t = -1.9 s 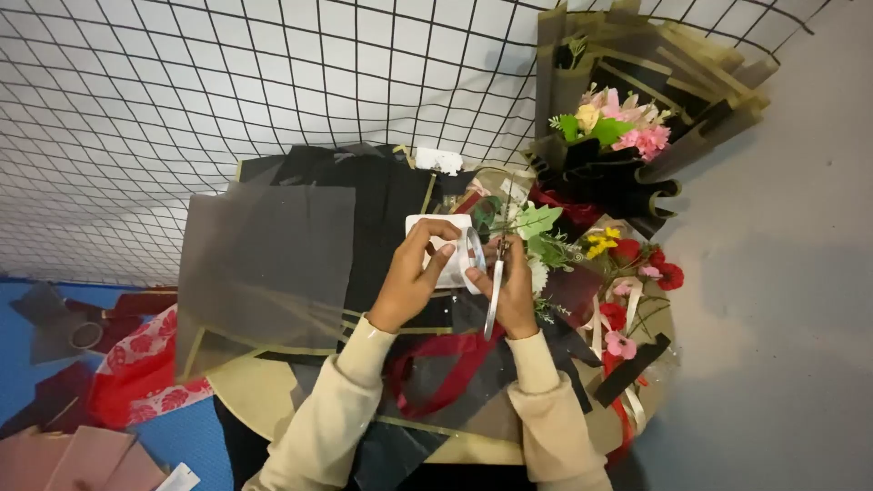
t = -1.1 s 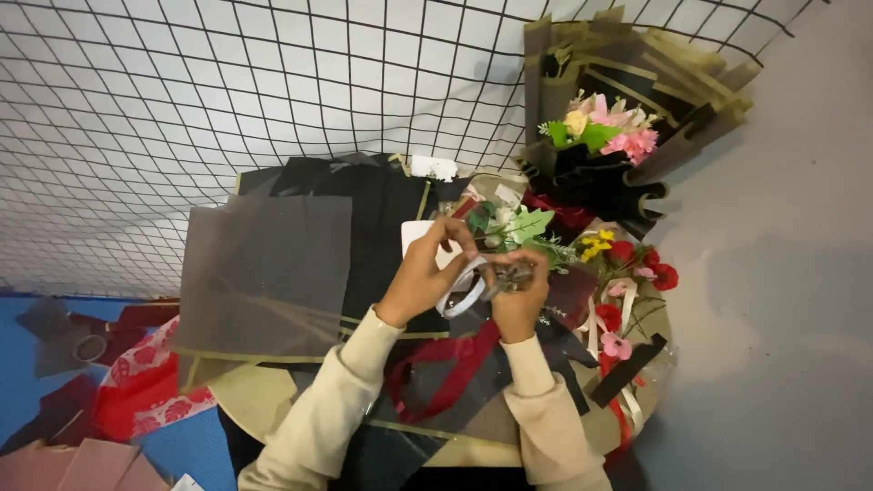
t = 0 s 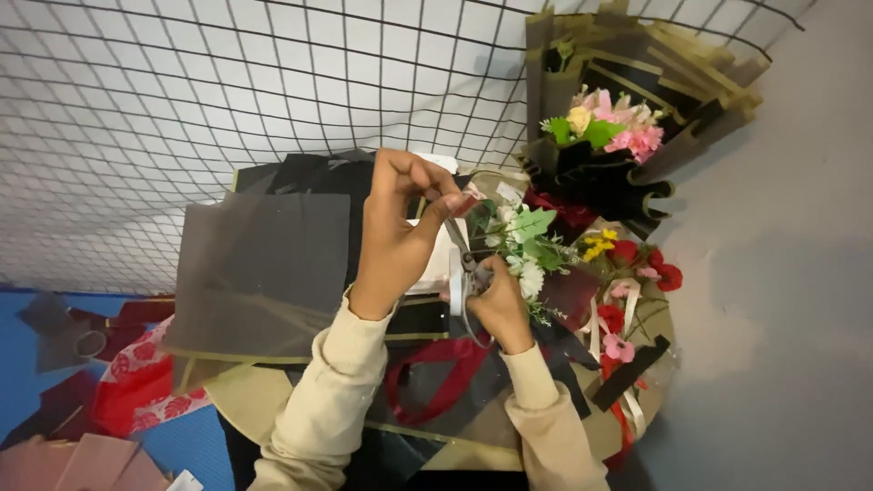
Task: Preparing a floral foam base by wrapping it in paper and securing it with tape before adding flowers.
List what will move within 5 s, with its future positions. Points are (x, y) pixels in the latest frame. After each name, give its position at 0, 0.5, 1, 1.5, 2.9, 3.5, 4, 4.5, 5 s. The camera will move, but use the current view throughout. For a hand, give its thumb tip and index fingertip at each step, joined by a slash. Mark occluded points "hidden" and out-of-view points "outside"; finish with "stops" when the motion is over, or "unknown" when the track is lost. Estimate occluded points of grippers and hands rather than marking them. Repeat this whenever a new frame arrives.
silver scissors: (468, 265) (473, 303) (448, 308) (433, 322) (410, 323) stops
roll of clear tape: (457, 284) (378, 293) (384, 315) (388, 345) (385, 365) stops
left hand: (463, 191)/(428, 185) (417, 194)/(401, 173) (425, 202)/(417, 189) (423, 201)/(420, 189) (421, 203)/(419, 184) (422, 202)/(417, 184) (422, 202)/(415, 183) (424, 202)/(416, 183) (429, 211)/(427, 194)
right hand: (458, 296)/(474, 271) (458, 350)/(454, 276) (449, 344)/(451, 292) (438, 364)/(434, 317) (428, 301)/(427, 297) (422, 306)/(425, 297) (424, 307)/(428, 299) (424, 308)/(433, 300) (436, 297)/(433, 303)

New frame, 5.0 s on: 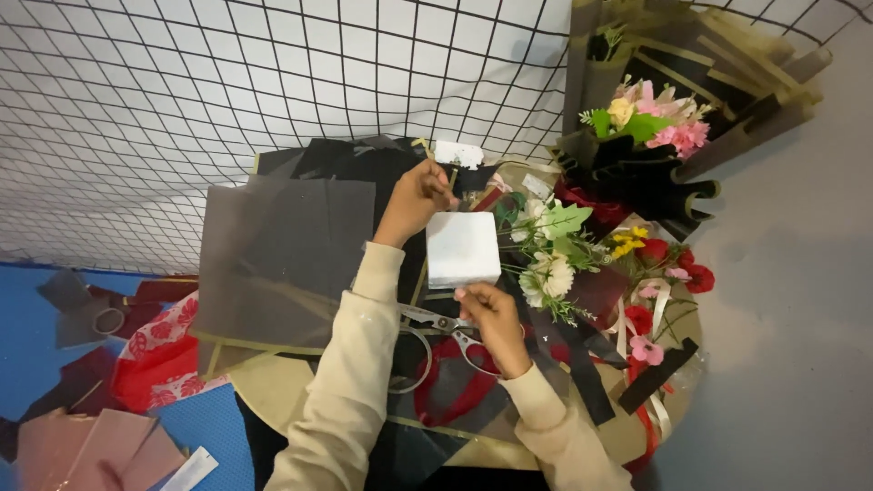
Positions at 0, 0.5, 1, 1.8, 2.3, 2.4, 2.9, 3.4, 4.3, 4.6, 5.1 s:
left hand: (454, 203)/(452, 186) (450, 208)/(443, 192) (450, 204)/(440, 187) (448, 207)/(437, 189) (443, 209)/(436, 201) (444, 211)/(436, 205) (446, 214)/(447, 217) (444, 213)/(444, 215) (477, 208)/(472, 184) (424, 200)/(418, 191) (429, 206)/(422, 192)
right hand: (458, 291)/(453, 297) (452, 293)/(448, 298) (453, 284)/(449, 292) (450, 285)/(447, 292) (452, 284)/(450, 290) (451, 285)/(449, 289) (450, 283)/(450, 289) (448, 282)/(449, 297) (461, 284)/(460, 284) (512, 260)/(507, 262) (495, 260)/(497, 263)

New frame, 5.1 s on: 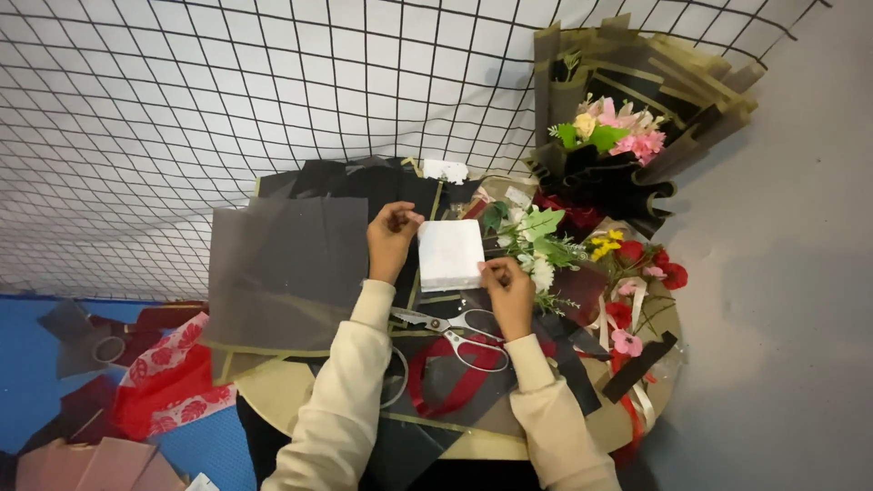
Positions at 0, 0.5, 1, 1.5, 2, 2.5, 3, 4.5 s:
roll of clear tape: (391, 376) (391, 376) (391, 376) (391, 376) (391, 376) (391, 376) (391, 376) (494, 267)
left hand: (421, 218)/(414, 205) (418, 217)/(419, 211) (438, 231)/(454, 219) (469, 246)/(486, 239) (463, 256)/(478, 243) (456, 248)/(473, 242) (439, 226)/(448, 222) (479, 289)/(494, 263)
right hand: (484, 266)/(486, 268) (488, 269)/(488, 267) (496, 273)/(492, 264) (486, 263)/(487, 263) (526, 302)/(527, 305) (588, 424)/(590, 426) (612, 426)/(605, 417) (468, 293)/(513, 237)

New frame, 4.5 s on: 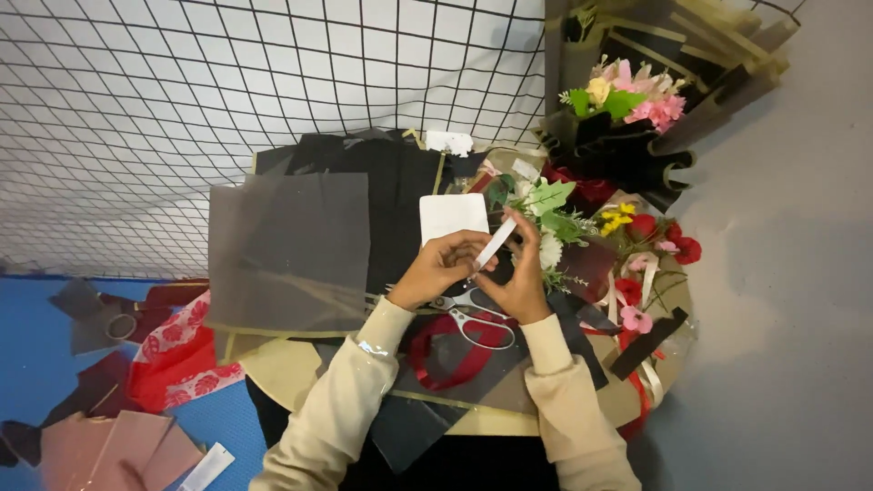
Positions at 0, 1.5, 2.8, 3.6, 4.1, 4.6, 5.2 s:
roll of clear tape: (495, 244) (489, 248) (485, 249) (487, 249) (504, 251) (510, 262) (511, 261)
left hand: (480, 267)/(495, 240) (483, 266)/(499, 258) (472, 269)/(494, 257) (472, 268)/(499, 247) (477, 257)/(484, 230) (490, 278)/(494, 280) (486, 276)/(494, 282)
right hand: (469, 270)/(515, 213) (468, 267)/(505, 224) (468, 265)/(498, 227) (464, 270)/(505, 222) (490, 286)/(510, 225) (536, 253)/(514, 250) (534, 247)/(523, 253)

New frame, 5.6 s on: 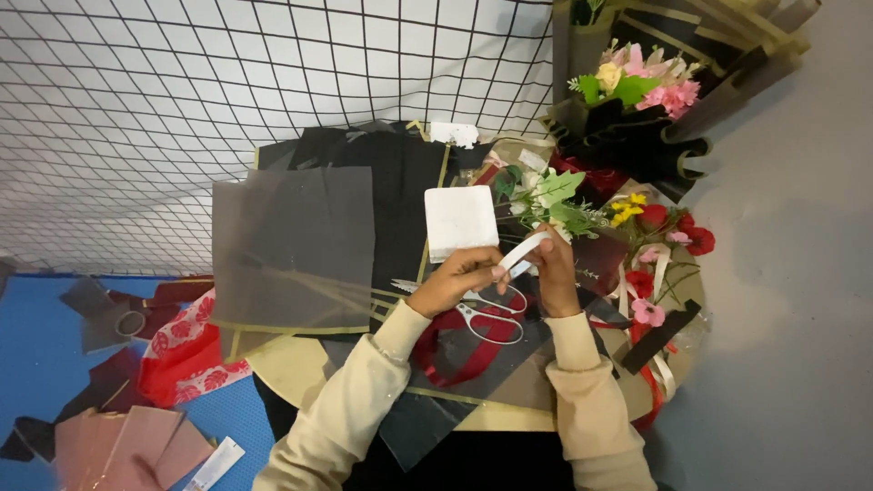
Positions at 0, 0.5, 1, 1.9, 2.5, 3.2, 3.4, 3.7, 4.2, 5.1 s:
roll of clear tape: (521, 254) (519, 256) (519, 256) (518, 255) (531, 250) (528, 229) (514, 245) (480, 273) (479, 289) (529, 275)
left hand: (503, 272)/(513, 275) (499, 269)/(509, 275) (490, 271)/(511, 274) (504, 263)/(513, 272) (504, 260)/(508, 251) (432, 230)/(445, 238) (420, 221)/(430, 225) (414, 210)/(417, 209) (394, 198)/(404, 197) (482, 255)/(488, 256)
right hand: (546, 237)/(534, 248) (542, 240)/(532, 251) (542, 238)/(533, 248) (546, 233)/(539, 255) (567, 230)/(546, 246) (540, 241)/(558, 218) (518, 253)/(538, 198) (495, 256)/(498, 256) (487, 267)/(491, 274) (501, 262)/(503, 283)

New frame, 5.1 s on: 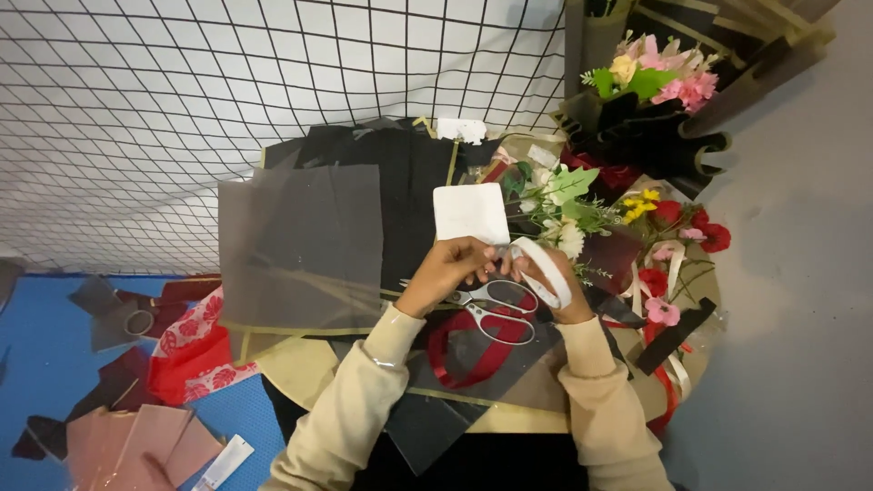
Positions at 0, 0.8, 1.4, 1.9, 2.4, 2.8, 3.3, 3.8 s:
silver scissors: (471, 299) (471, 299) (472, 299) (524, 309) (558, 336) (513, 307) (485, 301) (458, 308)
roll of clear tape: (540, 273) (479, 281) (445, 291) (469, 312) (455, 301) (448, 296) (431, 310) (412, 315)
left hand: (492, 253)/(497, 254) (456, 201)/(460, 195) (443, 246)/(442, 246) (457, 240)/(450, 245) (447, 233)/(451, 244) (455, 241)/(466, 246) (449, 216)/(453, 211) (468, 214)/(458, 209)
right hand: (512, 260)/(513, 282) (471, 297)/(475, 259) (495, 321)/(495, 287) (555, 333)/(546, 321) (550, 382)/(572, 340) (516, 359)/(547, 307) (504, 325)/(502, 304) (479, 257)/(468, 246)

